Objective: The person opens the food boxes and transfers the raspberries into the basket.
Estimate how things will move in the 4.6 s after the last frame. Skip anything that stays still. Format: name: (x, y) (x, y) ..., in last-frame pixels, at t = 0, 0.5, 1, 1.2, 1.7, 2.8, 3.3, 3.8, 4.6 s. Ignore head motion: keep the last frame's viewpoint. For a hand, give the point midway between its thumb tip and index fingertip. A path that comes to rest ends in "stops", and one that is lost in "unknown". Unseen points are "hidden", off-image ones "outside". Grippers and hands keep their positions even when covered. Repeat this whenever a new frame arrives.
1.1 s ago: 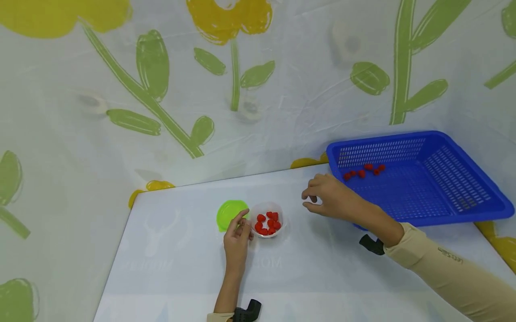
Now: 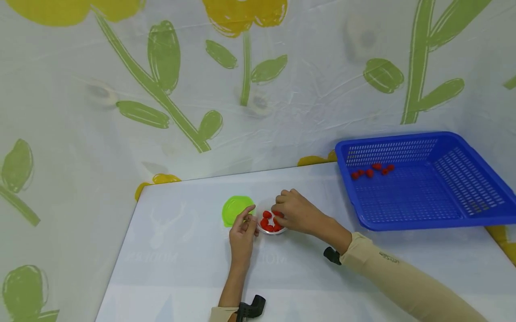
red raspberry: (267, 215) (267, 215) (266, 214) (266, 215) (269, 211) (319, 189) (345, 176) (369, 163) (394, 152)
right hand: (275, 218) (270, 217) (269, 214) (270, 214) (272, 212) (321, 193) (350, 182) (373, 169) (397, 155)

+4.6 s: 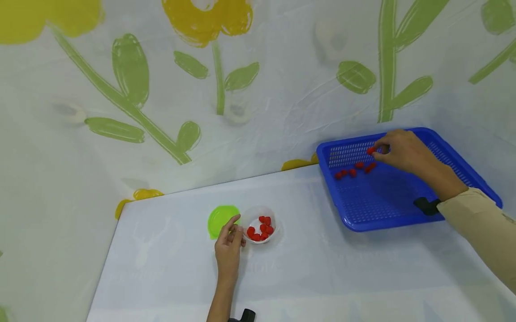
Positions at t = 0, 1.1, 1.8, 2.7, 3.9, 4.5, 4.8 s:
red raspberry: (371, 151) (379, 159) (379, 163) hidden (375, 165) stops
right hand: (375, 154) (382, 162) (382, 166) (366, 160) (305, 193) (276, 215) (269, 222)

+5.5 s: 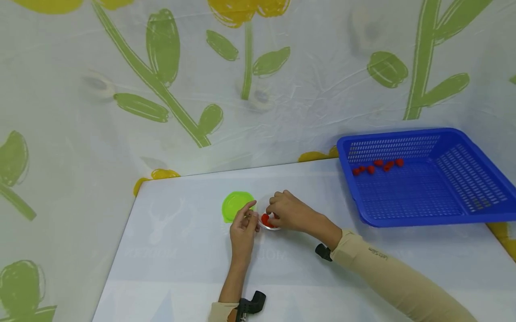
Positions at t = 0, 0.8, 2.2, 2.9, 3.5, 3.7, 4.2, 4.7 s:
red raspberry: (265, 218) (266, 214) (277, 208) (315, 193) (358, 171) (365, 165) (365, 162) (358, 171)
right hand: (268, 219) (266, 219) (279, 212) (318, 199) (361, 177) (368, 171) (366, 166) (362, 173)

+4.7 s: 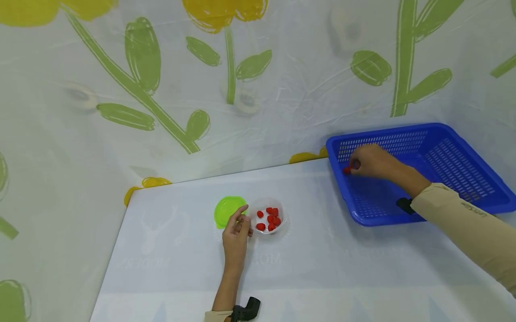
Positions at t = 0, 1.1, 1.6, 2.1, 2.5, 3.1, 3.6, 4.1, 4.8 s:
right hand: (351, 172) (349, 174) (341, 173) (316, 191) (289, 211) (268, 220) (262, 227) stops

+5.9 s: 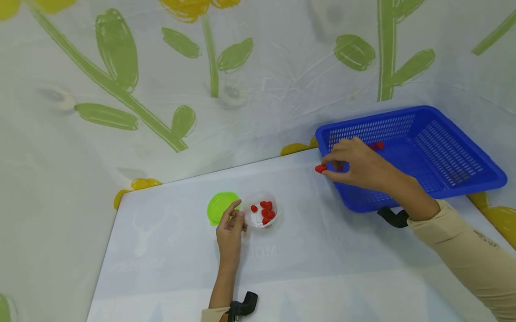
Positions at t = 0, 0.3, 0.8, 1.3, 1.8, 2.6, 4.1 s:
red raspberry: (320, 168) (334, 159) (345, 150) (345, 148) (346, 156) (349, 165) (348, 167)
right hand: (325, 173) (340, 166) (349, 152) (348, 151) (349, 159) (350, 164) (301, 191)

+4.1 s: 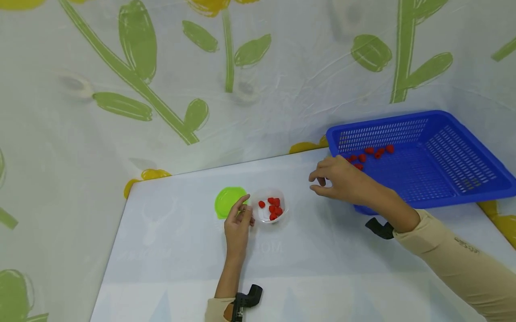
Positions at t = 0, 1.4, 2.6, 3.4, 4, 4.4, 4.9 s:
red raspberry: (261, 204) (261, 204) hidden (273, 197) (304, 185) (327, 172) (348, 163)
right hand: (311, 189) (265, 207) (264, 206) (272, 201) (304, 189) (328, 177) (350, 167)

